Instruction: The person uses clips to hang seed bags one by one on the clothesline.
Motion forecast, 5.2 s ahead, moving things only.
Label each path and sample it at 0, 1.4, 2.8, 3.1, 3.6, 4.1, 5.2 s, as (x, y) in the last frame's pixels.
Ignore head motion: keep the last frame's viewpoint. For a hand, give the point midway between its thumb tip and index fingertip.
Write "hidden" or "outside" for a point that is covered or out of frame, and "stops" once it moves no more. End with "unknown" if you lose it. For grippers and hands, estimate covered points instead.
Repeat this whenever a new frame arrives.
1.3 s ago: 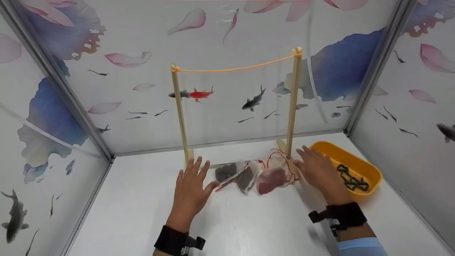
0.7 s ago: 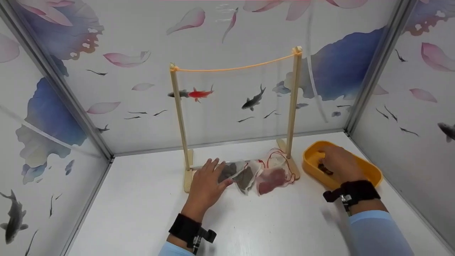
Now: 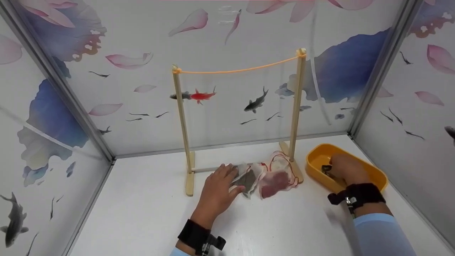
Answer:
mesh bag of red seeds: (274, 183) hidden (271, 185) (270, 187) (272, 177) (269, 148) (254, 98)
dark green clip: (327, 170) (240, 169) (226, 169) (226, 170) (226, 168) (228, 135) (249, 74)
left hand: (244, 179) (243, 176) (225, 177) (224, 177) (224, 175) (225, 139) (246, 73)
right hand: (329, 172) (238, 171) (282, 176) (287, 179) (284, 161) (278, 134) (267, 71)

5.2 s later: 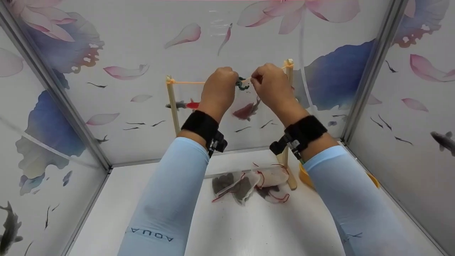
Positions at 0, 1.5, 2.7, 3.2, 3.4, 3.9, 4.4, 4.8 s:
mesh bag of red seeds: (247, 107) (242, 116) stops
dark green clip: (242, 84) (245, 95) stops
dark green clip: hidden hidden hidden hidden hidden (297, 149) (242, 166) (230, 177)
left hand: (236, 83) (192, 186) (190, 200) (190, 200) (190, 200) (195, 190) (230, 176) (231, 182)
right hand: (256, 80) (273, 104) unknown

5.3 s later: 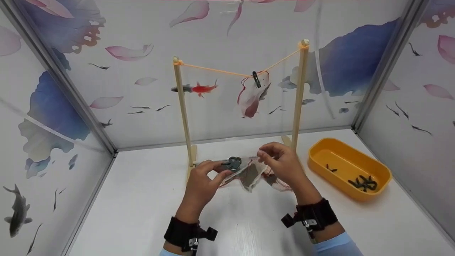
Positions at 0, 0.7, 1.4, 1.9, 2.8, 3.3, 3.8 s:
mesh bag of green seeds: (250, 176) (251, 175) (255, 171) (259, 139) (247, 100) (245, 102) (238, 111)
dark green clip: (232, 164) (224, 166) (223, 166) (220, 126) (232, 74) (235, 77) (235, 87)
left hand: (233, 168) (221, 171) (221, 171) (217, 130) (230, 73) (234, 78) (229, 94)
right hand: (261, 154) (272, 164) (267, 158) (263, 123) (251, 77) (248, 78) (248, 87)

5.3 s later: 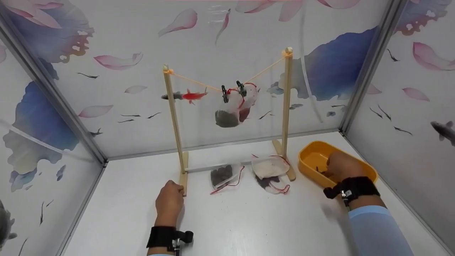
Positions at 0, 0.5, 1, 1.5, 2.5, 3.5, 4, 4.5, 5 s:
dark green clip: hidden hidden (316, 162) (272, 149) (226, 170) (229, 171) (219, 171) stops
left hand: (186, 191) (186, 190) (186, 190) (211, 172) (233, 171) (231, 171) (221, 170) stops

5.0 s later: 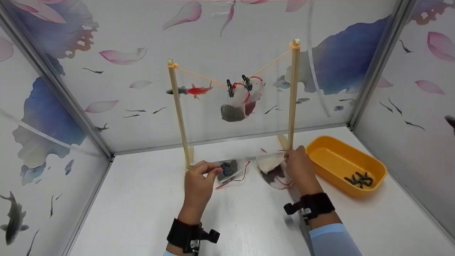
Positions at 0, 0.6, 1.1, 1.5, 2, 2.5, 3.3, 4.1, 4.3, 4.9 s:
mesh bag of white seeds: (271, 162) (278, 157) (283, 136) (282, 106) (275, 99) (272, 99) (267, 101) stops
dark green clip: (225, 167) (225, 164) (241, 108) (251, 74) (259, 72) (262, 73) (265, 76) stops
left hand: (226, 168) (227, 164) (240, 109) (256, 68) (262, 67) (268, 71) (212, 135) (192, 186) stops
right hand: (289, 159) (287, 148) (289, 117) (285, 80) (279, 71) (278, 74) (285, 86) unknown

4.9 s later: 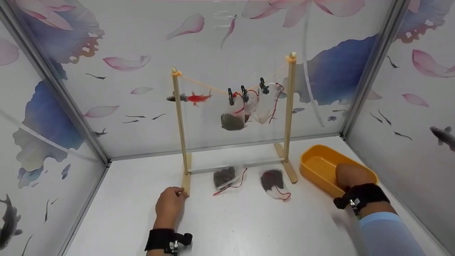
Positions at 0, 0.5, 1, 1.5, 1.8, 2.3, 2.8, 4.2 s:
dark green clip: hidden (321, 150) (265, 163) (238, 185) (236, 186) (237, 187) (230, 185) (220, 182)
left hand: (189, 192) (190, 192) (211, 180) (236, 183) (236, 187) (237, 188) (228, 185) (216, 183)

